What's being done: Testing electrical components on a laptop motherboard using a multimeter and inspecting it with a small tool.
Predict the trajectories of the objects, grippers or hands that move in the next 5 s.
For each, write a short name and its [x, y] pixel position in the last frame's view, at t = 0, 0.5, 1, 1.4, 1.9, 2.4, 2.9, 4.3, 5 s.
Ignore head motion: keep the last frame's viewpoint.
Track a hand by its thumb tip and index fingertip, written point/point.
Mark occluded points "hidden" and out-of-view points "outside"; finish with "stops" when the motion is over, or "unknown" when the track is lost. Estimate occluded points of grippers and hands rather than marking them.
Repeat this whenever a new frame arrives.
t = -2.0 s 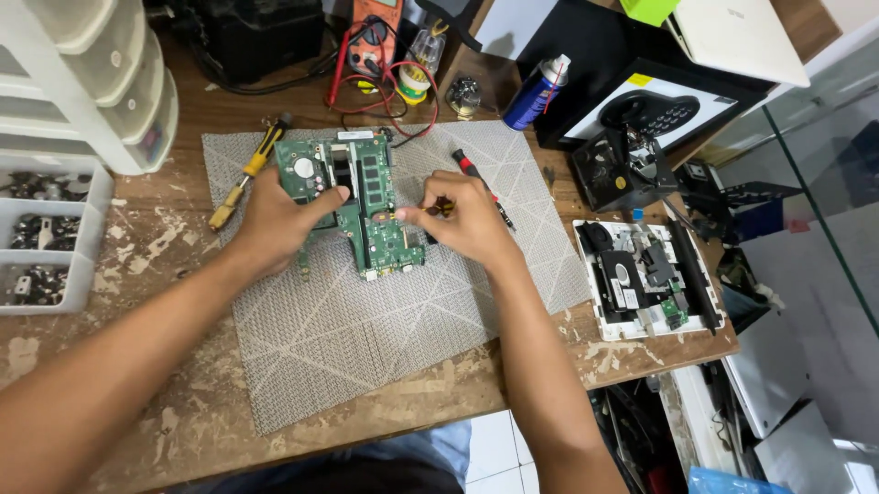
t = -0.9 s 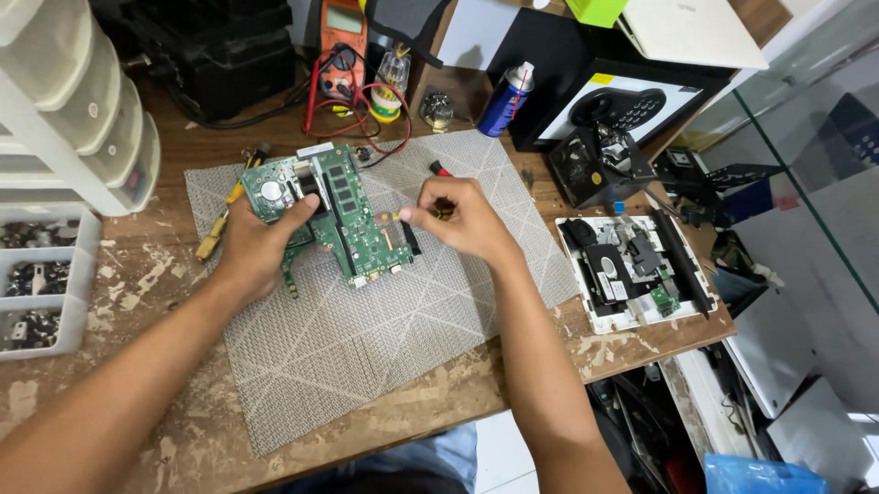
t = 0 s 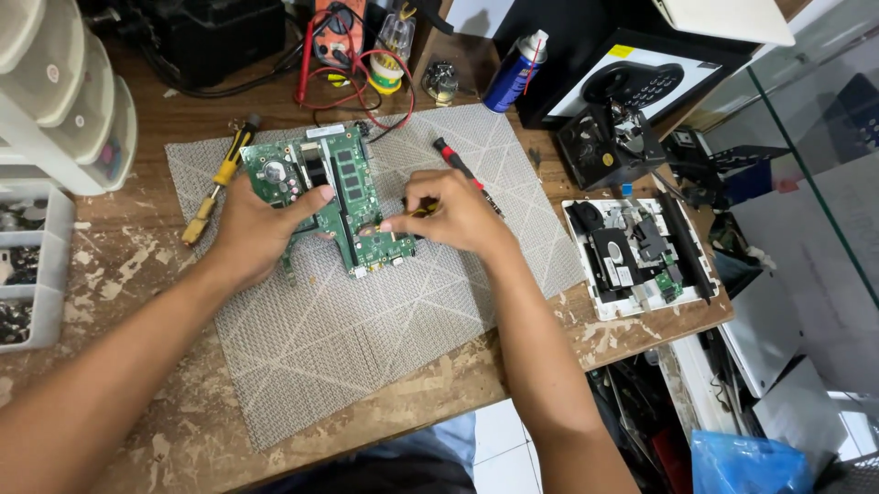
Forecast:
green laptop motherboard: [328, 196] [326, 194] [325, 196] [325, 196] [322, 197] [307, 183] [290, 197] [254, 242] [252, 215]
small yellow-handled brush: [397, 220] [412, 214] [405, 221] [407, 219] [431, 196] [414, 207] [436, 188] [361, 202] [388, 209]
left hand: [301, 188]/[286, 184] [297, 185]/[283, 179] [297, 181]/[285, 176] [293, 180]/[283, 174] [289, 179]/[278, 172] [267, 154]/[272, 168] [354, 251]/[371, 242] [354, 244]/[315, 195] [353, 245]/[287, 159]
right hand: [382, 229]/[412, 223] [398, 227]/[426, 219] [393, 235]/[423, 223] [392, 232]/[421, 225] [415, 203]/[438, 207] [383, 223]/[382, 220] [396, 188]/[381, 193] [353, 199]/[361, 208] [378, 207]/[408, 204]

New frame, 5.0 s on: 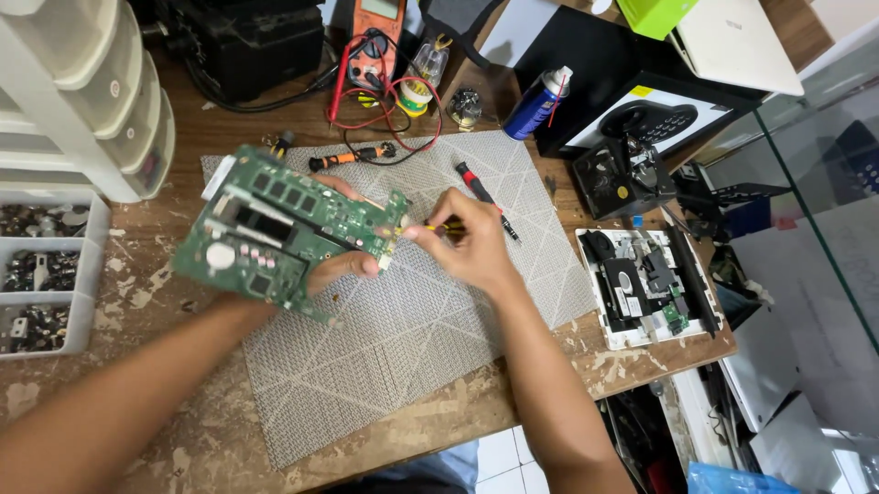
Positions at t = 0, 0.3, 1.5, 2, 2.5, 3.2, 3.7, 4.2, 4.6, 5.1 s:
green laptop motherboard: [284, 231] [306, 230] [313, 232] [306, 227] [310, 232] [308, 233] [279, 234] [279, 233] [287, 240] [277, 233]
small yellow-handled brush: [415, 231] [433, 249] [416, 252] [419, 252] [412, 250] [404, 257] [384, 230] [397, 223] [396, 228] [407, 224]
left hand: [379, 264]/[323, 178] [373, 276]/[370, 215] [368, 305]/[384, 247] [374, 307]/[382, 244] [370, 303]/[380, 246] [372, 309]/[375, 245] [386, 251]/[340, 194] [383, 253]/[343, 202] [391, 268]/[352, 207] [369, 250]/[342, 198]
right hand: [406, 229]/[434, 226] [416, 255]/[441, 244] [399, 260]/[432, 253] [398, 264]/[432, 250] [391, 261]/[431, 248] [381, 265]/[421, 256] [384, 229]/[407, 241] [392, 217]/[422, 236] [395, 221]/[420, 238] [401, 220]/[431, 232]

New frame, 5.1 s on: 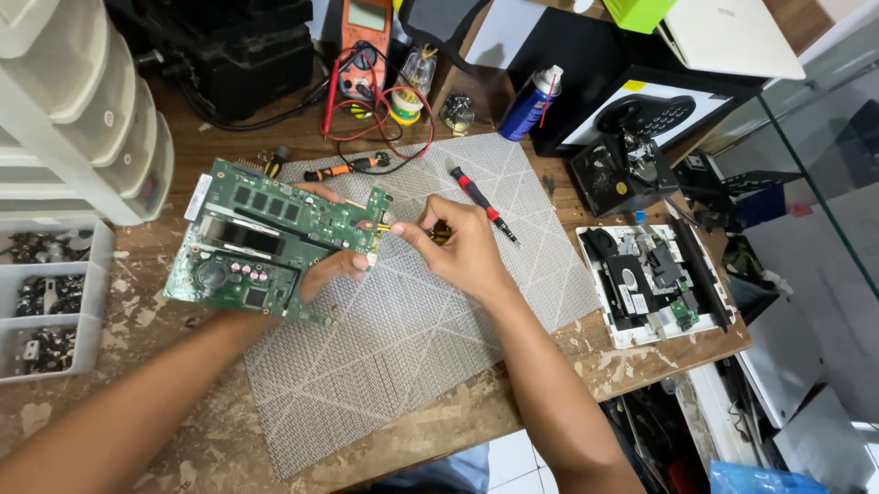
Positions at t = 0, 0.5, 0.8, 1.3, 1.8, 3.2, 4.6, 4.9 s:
green laptop motherboard: [272, 244] [270, 244] [270, 242] [267, 245] [271, 246] [278, 295] [286, 269] [283, 268]
small yellow-handled brush: [400, 229] [414, 217] [412, 216] [403, 232] [425, 199] [429, 231] [421, 233] [422, 229]
left hand: [363, 257]/[334, 207] [365, 259]/[340, 197] [361, 249]/[344, 194] [354, 246]/[335, 199] [364, 257]/[350, 199] [381, 278]/[379, 242] [388, 269]/[377, 244] [382, 269]/[374, 238]
right hand: [394, 225]/[424, 236] [410, 213]/[436, 223] [404, 214]/[432, 222] [396, 228]/[427, 238] [422, 200]/[448, 212] [418, 227]/[442, 243] [400, 229]/[432, 242] [405, 228]/[437, 238]

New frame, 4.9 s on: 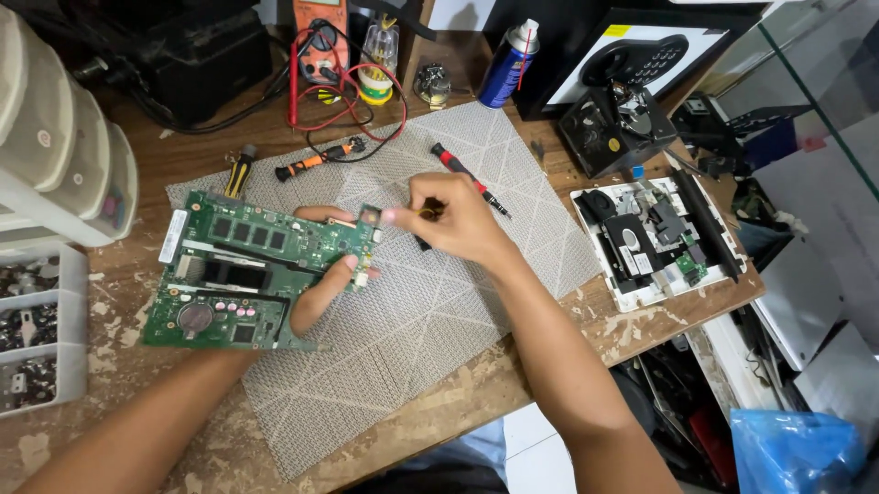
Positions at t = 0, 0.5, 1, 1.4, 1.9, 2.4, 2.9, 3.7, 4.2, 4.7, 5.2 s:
green laptop motherboard: [258, 272] [269, 271] [289, 241] [295, 248] [290, 249] [296, 247] [309, 248] [315, 249] [319, 250] [314, 250] [309, 243]
small yellow-handled brush: [402, 214] [413, 219] [405, 239] [405, 245] [378, 241] [377, 242] [375, 254] [383, 237] [373, 236] [371, 237] [365, 242]
left hand: [363, 261]/[351, 229] [370, 270]/[369, 236] [367, 276]/[379, 251] [362, 286]/[374, 228] [361, 288]/[374, 224] [365, 293]/[376, 223] [341, 287]/[367, 267] unknown
right hand: [384, 214]/[419, 221] [394, 222]/[427, 226] [384, 247]/[417, 241] [381, 259]/[416, 248] [358, 249]/[394, 249] [349, 251]/[391, 252] [352, 267]/[389, 258] [364, 244]/[393, 234] [352, 241]/[390, 239] [352, 242]/[391, 240] [346, 245]/[391, 245]

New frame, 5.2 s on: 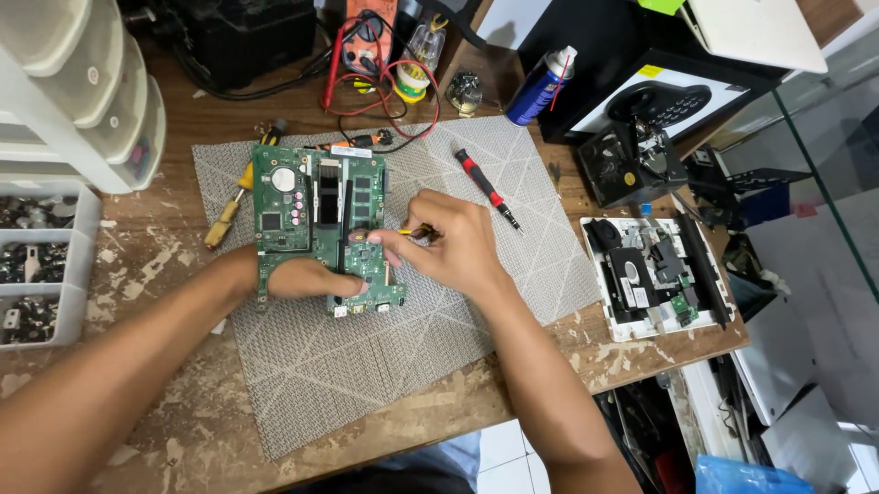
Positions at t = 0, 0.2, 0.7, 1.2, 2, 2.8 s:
small yellow-handled brush: [393, 233] [392, 233] [408, 231] [410, 185] [376, 215] [418, 195]
left hand: [343, 281]/[357, 285] [351, 282]/[372, 281] [396, 284]/[402, 277] [375, 292]/[359, 289] [385, 281]/[395, 254] [388, 280]/[390, 257]
right hand: [374, 234]/[417, 241] [372, 235]/[413, 242] [387, 237]/[425, 235] [411, 191]/[416, 188] [375, 218]/[380, 225] [417, 193]/[421, 202]

